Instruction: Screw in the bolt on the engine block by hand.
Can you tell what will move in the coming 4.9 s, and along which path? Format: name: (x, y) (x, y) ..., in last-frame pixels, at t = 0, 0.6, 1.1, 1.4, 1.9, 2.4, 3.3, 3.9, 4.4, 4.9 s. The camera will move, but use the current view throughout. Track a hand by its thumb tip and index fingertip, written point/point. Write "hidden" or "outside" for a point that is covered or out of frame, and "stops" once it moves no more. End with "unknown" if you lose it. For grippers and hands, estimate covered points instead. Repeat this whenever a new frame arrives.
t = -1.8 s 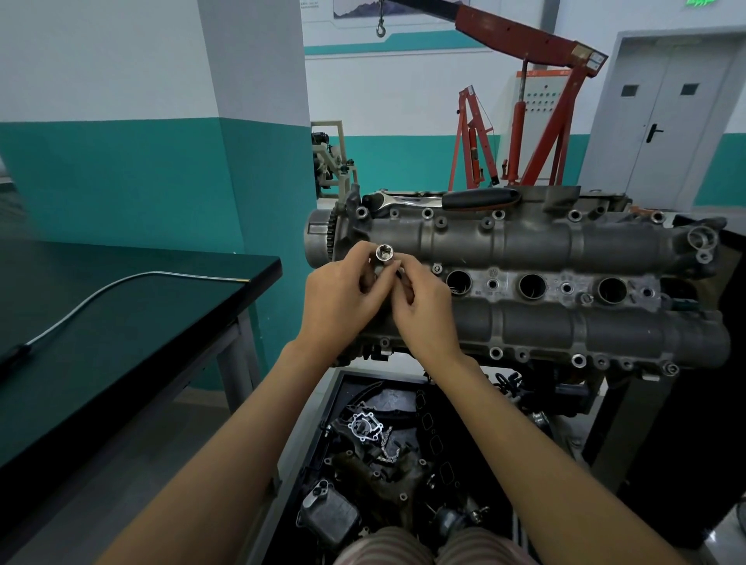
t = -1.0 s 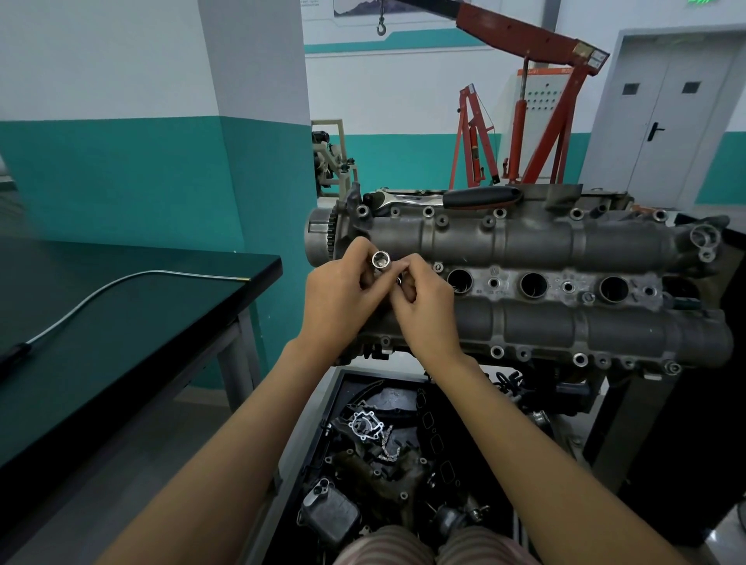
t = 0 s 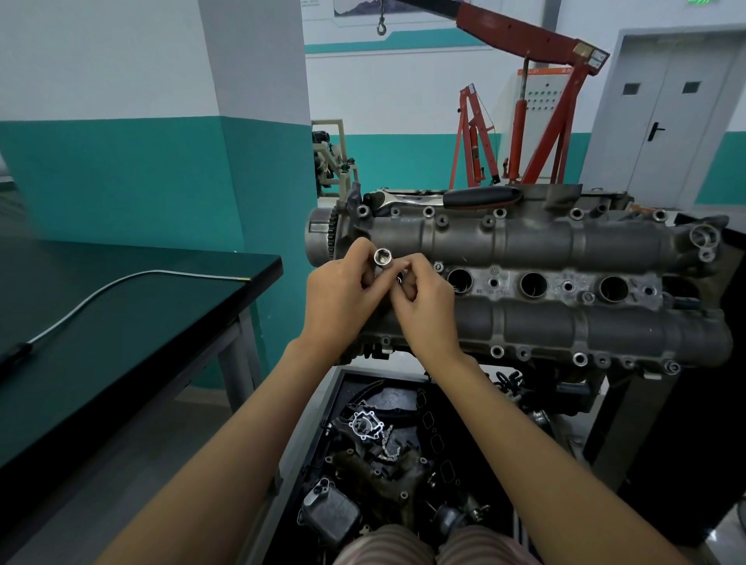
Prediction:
left hand: (399, 260)/(372, 267) (401, 261)/(378, 264) (398, 261)/(375, 268) (393, 258)/(377, 264) (390, 258)/(378, 260) (391, 261)/(385, 255) (390, 260)/(382, 259) (398, 261)/(375, 267) (397, 262)/(371, 268) (395, 263)/(380, 263)
right hand: (388, 274)/(388, 273) (391, 274)/(387, 273) (390, 273)/(384, 271) (390, 272)/(383, 253) (388, 271)/(382, 258) (392, 270)/(383, 255) (382, 276)/(386, 268) (389, 278)/(389, 281) (381, 278)/(388, 267) (389, 275)/(386, 274)

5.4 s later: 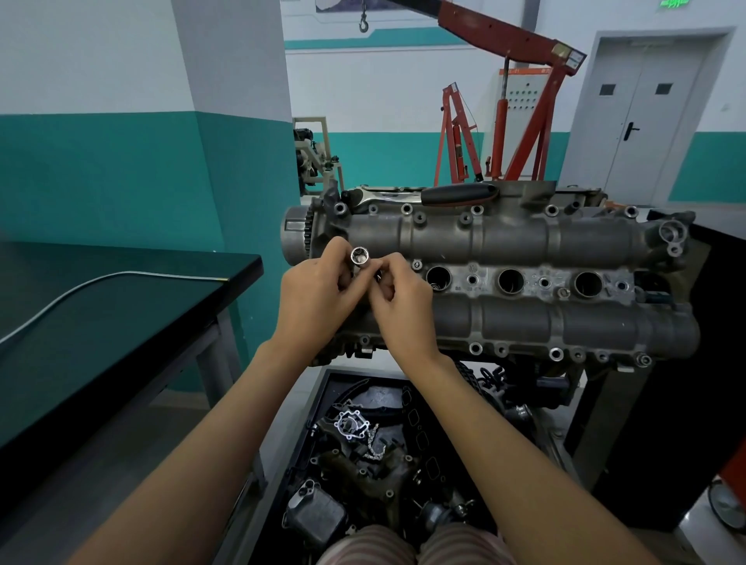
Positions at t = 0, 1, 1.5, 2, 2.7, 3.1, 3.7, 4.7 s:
left hand: (373, 261)/(347, 268) (370, 259)/(358, 260) (371, 261)/(365, 255) (377, 261)/(359, 262) (378, 261)/(347, 270) (370, 258)/(348, 263) (368, 259)/(356, 256) (368, 259)/(358, 255)
right hand: (365, 272)/(367, 274) (367, 272)/(361, 262) (369, 271)/(360, 259) (372, 271)/(366, 266) (371, 273)/(369, 278) (367, 271)/(364, 257) stops

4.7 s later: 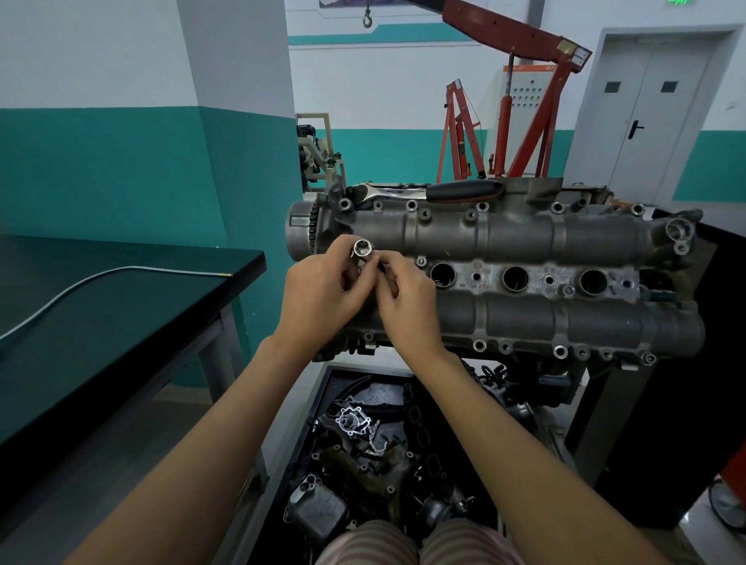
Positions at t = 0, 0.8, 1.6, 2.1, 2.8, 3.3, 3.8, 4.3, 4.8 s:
right hand: (375, 267)/(365, 255) (373, 268)/(365, 260) (366, 271)/(369, 248) (374, 266)/(364, 248) (369, 270)/(372, 255) (369, 266)/(365, 253) (372, 267)/(362, 255) (373, 264)/(361, 255) (373, 267)/(368, 269)

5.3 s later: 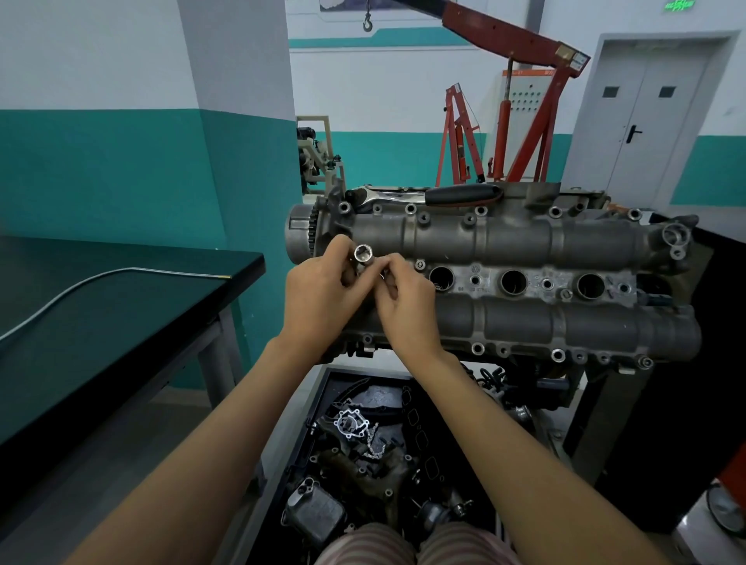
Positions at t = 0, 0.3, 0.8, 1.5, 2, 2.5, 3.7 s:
left hand: (383, 258)/(355, 264) (376, 257)/(356, 261) (375, 258)/(352, 264) (382, 262)/(364, 263) (358, 240)/(368, 211) (366, 244)/(390, 231) unknown
right hand: (375, 272)/(368, 273) (367, 271)/(370, 257) (364, 270)/(370, 257) (371, 273)/(374, 269) (367, 277)/(369, 243) (365, 286)/(388, 260) unknown

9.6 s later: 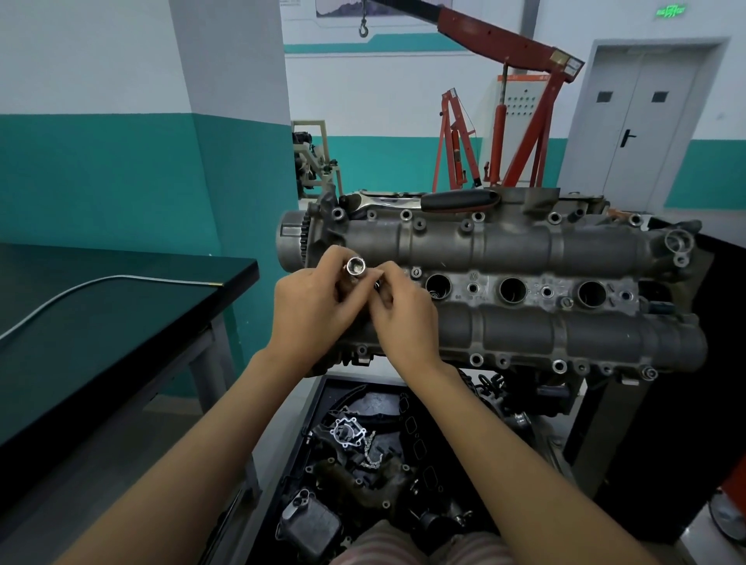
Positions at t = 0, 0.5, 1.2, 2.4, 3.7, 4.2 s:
left hand: (374, 268)/(353, 267) (378, 269)/(347, 275) (374, 268)/(358, 264) (378, 267)/(366, 254) (371, 268)/(366, 253) (378, 271)/(353, 275)

